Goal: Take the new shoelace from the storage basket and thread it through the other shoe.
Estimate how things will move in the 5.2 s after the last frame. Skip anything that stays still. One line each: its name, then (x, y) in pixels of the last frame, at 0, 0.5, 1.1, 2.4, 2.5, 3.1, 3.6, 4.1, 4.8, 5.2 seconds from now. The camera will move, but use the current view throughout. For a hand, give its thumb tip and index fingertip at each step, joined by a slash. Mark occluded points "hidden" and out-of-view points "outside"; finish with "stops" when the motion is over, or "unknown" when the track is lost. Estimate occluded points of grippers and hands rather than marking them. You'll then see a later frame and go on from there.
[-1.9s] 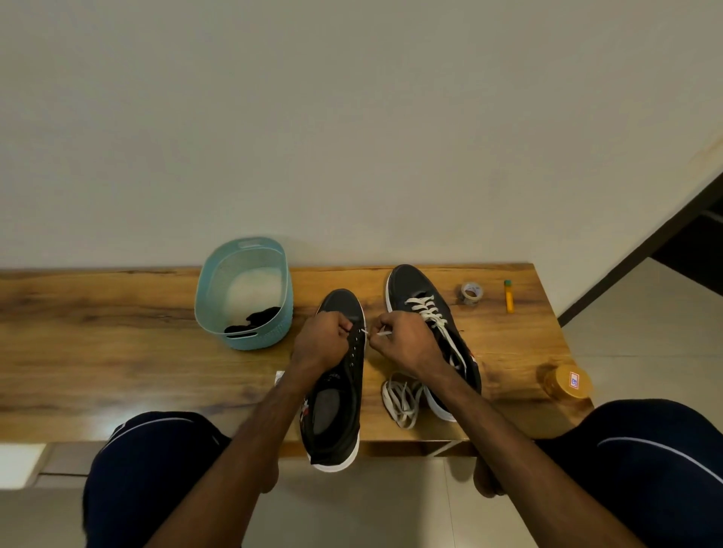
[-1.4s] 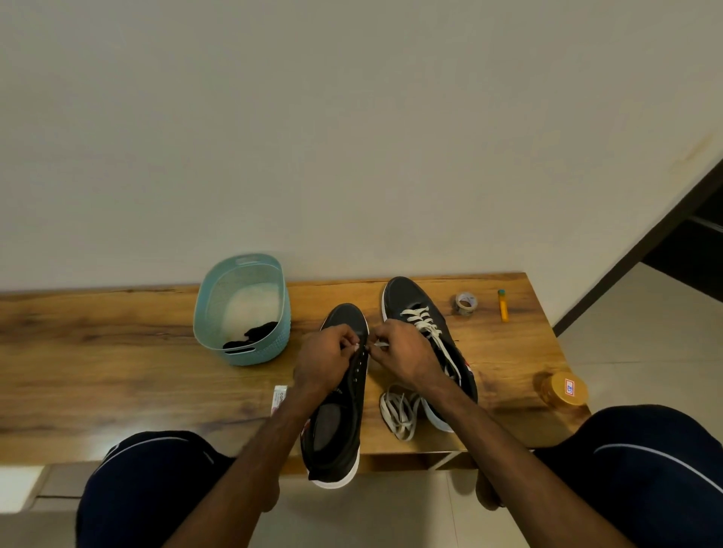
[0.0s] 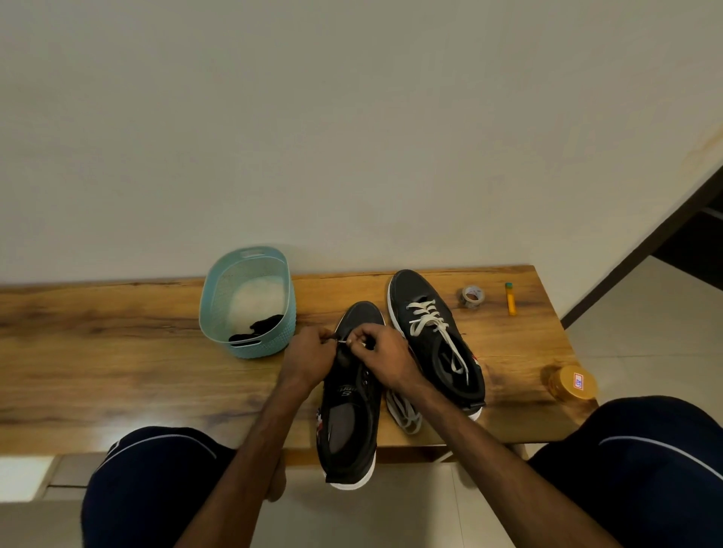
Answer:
black sneaker with white sole: (351, 397) (352, 397) (355, 396) (361, 397) (361, 397) (347, 438) stops
white shoelace: (403, 410) (404, 412) (403, 411) (333, 341) (326, 315) (370, 349) (368, 357) (358, 311) (352, 275) (278, 255)
left hand: (331, 343)/(342, 344) (330, 344)/(342, 343) (315, 326)/(319, 328) (331, 315)/(337, 329) (313, 298)/(320, 309) (319, 337)/(329, 355) (305, 267)/(330, 304) (294, 121)/(342, 151) outside outside
right hand: (349, 342)/(347, 345) (348, 347)/(346, 348) (347, 349)/(348, 343) (355, 356)/(370, 324) (356, 355)/(370, 323) (378, 335)/(386, 328) (349, 274)/(339, 277) (359, 192)/(321, 183) outside/(295, 54) (316, 14)/(303, 58)

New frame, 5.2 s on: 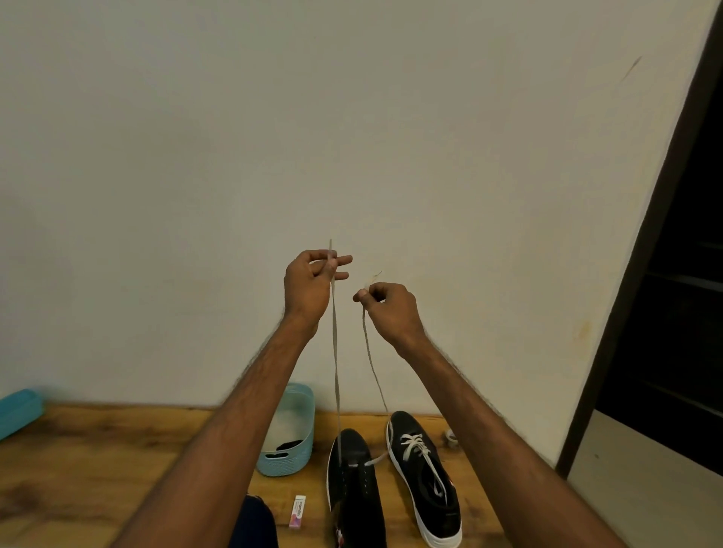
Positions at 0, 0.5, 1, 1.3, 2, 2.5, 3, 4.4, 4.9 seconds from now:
white shoelace: (337, 367) (370, 460) (381, 459) (370, 465) (361, 407) (361, 368) (371, 466) (364, 388) (352, 364)
left hand: (334, 262)/(335, 260) (332, 421)/(329, 422) (341, 464)/(332, 460) (328, 457)/(326, 467) (323, 315)/(327, 307) (330, 264)/(333, 259) (321, 431)/(331, 446) (331, 298)/(335, 294) (334, 267)/(333, 260)
right hand: (363, 288)/(356, 297) (370, 408)/(365, 424) (369, 470)/(364, 481) (369, 470)/(364, 482) (354, 322)/(338, 326) (357, 265)/(354, 265) (377, 432)/(374, 439) (351, 297)/(346, 297) (347, 262)/(340, 262)

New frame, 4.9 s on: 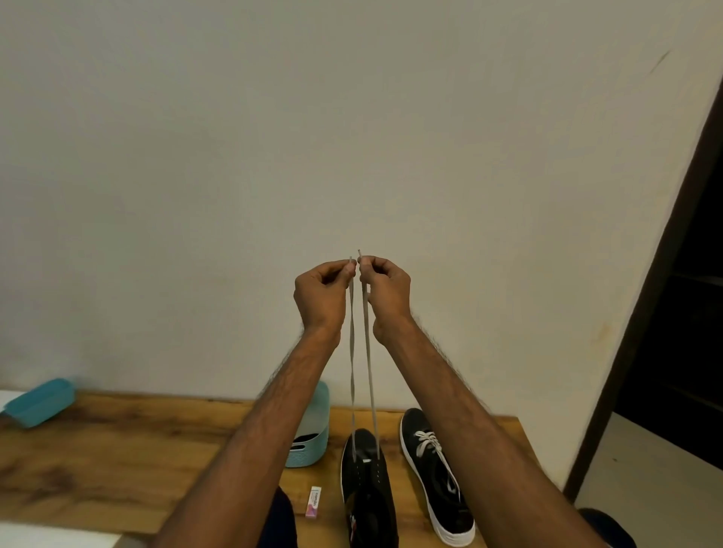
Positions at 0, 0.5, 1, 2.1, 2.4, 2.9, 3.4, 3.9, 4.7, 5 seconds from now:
black sneaker with white sole: (368, 492) (368, 492) (368, 492) (371, 492) (381, 503) (386, 503) (385, 498) (385, 508) stops
white shoelace: (368, 362) (365, 365) (369, 368) (386, 453) (430, 463) (433, 470) (435, 467) (368, 474) (395, 481) (396, 486)
left hand: (351, 266)/(351, 259) (342, 265)/(341, 258) (335, 263)/(335, 260) (370, 465)/(357, 470) (360, 472)/(365, 474) (364, 468)/(374, 473) (362, 452)/(364, 455) (367, 467)/(365, 477) (353, 471)/(362, 483) (353, 470)/(363, 480)
right hand: (364, 262)/(357, 261) (357, 268)/(352, 268) (359, 271)/(355, 271) (392, 453)/(391, 448) (377, 462)/(377, 462) (378, 475)/(376, 474) (372, 453)/(381, 467) (379, 483)/(382, 483) (415, 487)/(423, 489) (409, 474)/(400, 484)

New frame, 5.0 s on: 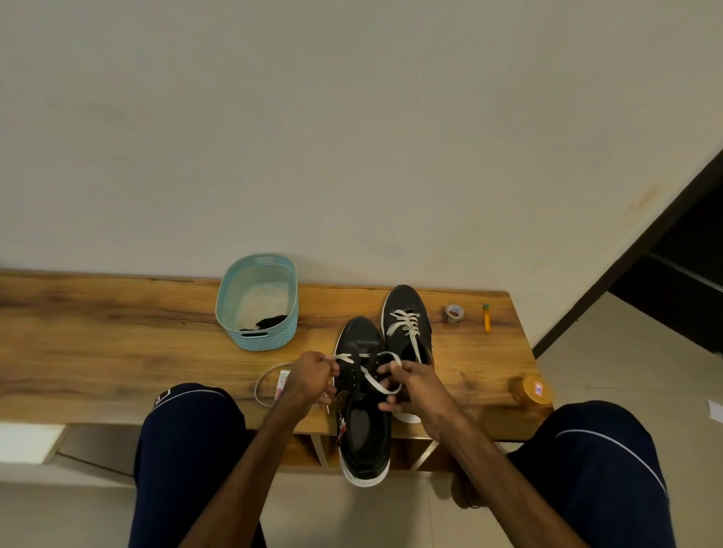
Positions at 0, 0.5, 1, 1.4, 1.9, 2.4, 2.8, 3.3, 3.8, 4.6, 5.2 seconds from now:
white shoelace: (375, 375) (330, 353) (337, 360) (342, 361) (328, 373) (336, 367) (336, 367) (315, 369) (324, 353) (322, 376) (302, 356)
left hand: (326, 358)/(337, 368) (252, 301)/(250, 320) (332, 354)/(319, 367) (338, 369)/(335, 365) (303, 372)/(294, 377) (329, 362)/(324, 356) (331, 367)/(323, 361) (325, 298)/(339, 307) (295, 310)/(305, 305) (354, 319)/(364, 326) (365, 347)/(365, 344)
right hand: (391, 364)/(380, 374) (369, 384)/(384, 373) (381, 379)/(387, 378) (382, 380)/(388, 377) (384, 383)/(388, 375) (383, 378)/(388, 370) (372, 384)/(383, 364) (342, 357)/(344, 341) (355, 320)/(344, 319) (361, 321)/(353, 319) (387, 363)/(388, 376)

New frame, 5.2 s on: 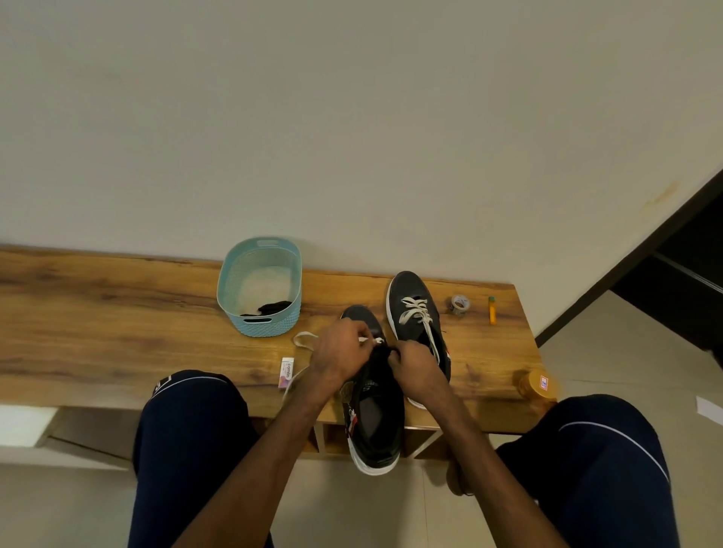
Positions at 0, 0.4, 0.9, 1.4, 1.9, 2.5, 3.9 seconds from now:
white shoelace: (307, 343) (310, 352) (310, 353) (367, 346) (352, 349) (353, 351) (367, 354)
left hand: (373, 336)/(372, 333) (378, 344)/(375, 340) (378, 342)/(376, 341) (375, 356)/(362, 329) (371, 366)/(323, 351) (369, 368)/(334, 361) (328, 349)/(327, 359)
right hand: (394, 353)/(395, 366) (400, 354)/(394, 353) (396, 353)/(391, 355) (396, 335)/(394, 338) (389, 357)/(393, 348) (384, 352)/(395, 358) (394, 364)/(396, 368)

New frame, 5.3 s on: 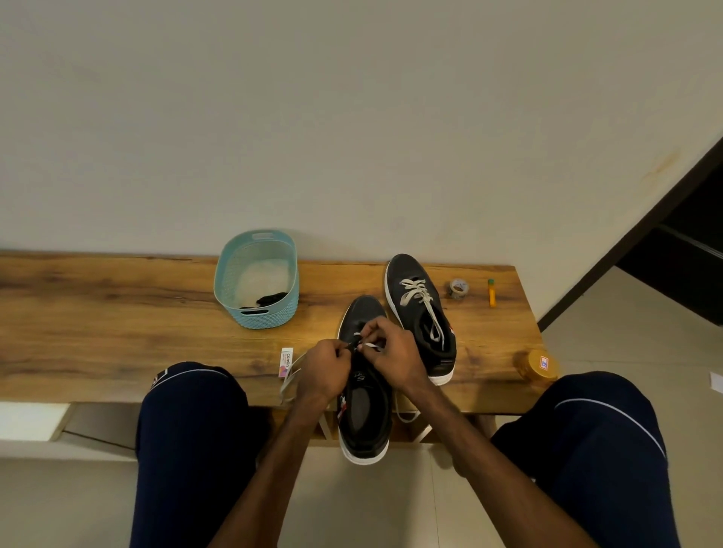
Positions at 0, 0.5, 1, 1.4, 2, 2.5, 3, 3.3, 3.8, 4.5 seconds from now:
white shoelace: (364, 346) (361, 347) (350, 347) (350, 346) (340, 359) (347, 353) (330, 347) (327, 322) (320, 336) (343, 350)
left hand: (342, 345)/(351, 354) (342, 351)/(347, 349) (309, 316)/(317, 319) (328, 312)/(340, 320) (333, 317)/(332, 346) (343, 352)/(332, 340) (307, 288)/(333, 304) (319, 291)/(337, 283) (266, 330)/(262, 331) (336, 328)/(339, 334)
right hand: (362, 349)/(362, 337) (345, 353)/(362, 333) (351, 364)/(388, 327) (349, 363)/(393, 324) (350, 364)/(394, 324) (353, 363)/(368, 327) (351, 360)/(375, 323) (322, 348)/(326, 319) (354, 332)/(351, 325) (366, 331)/(357, 323)

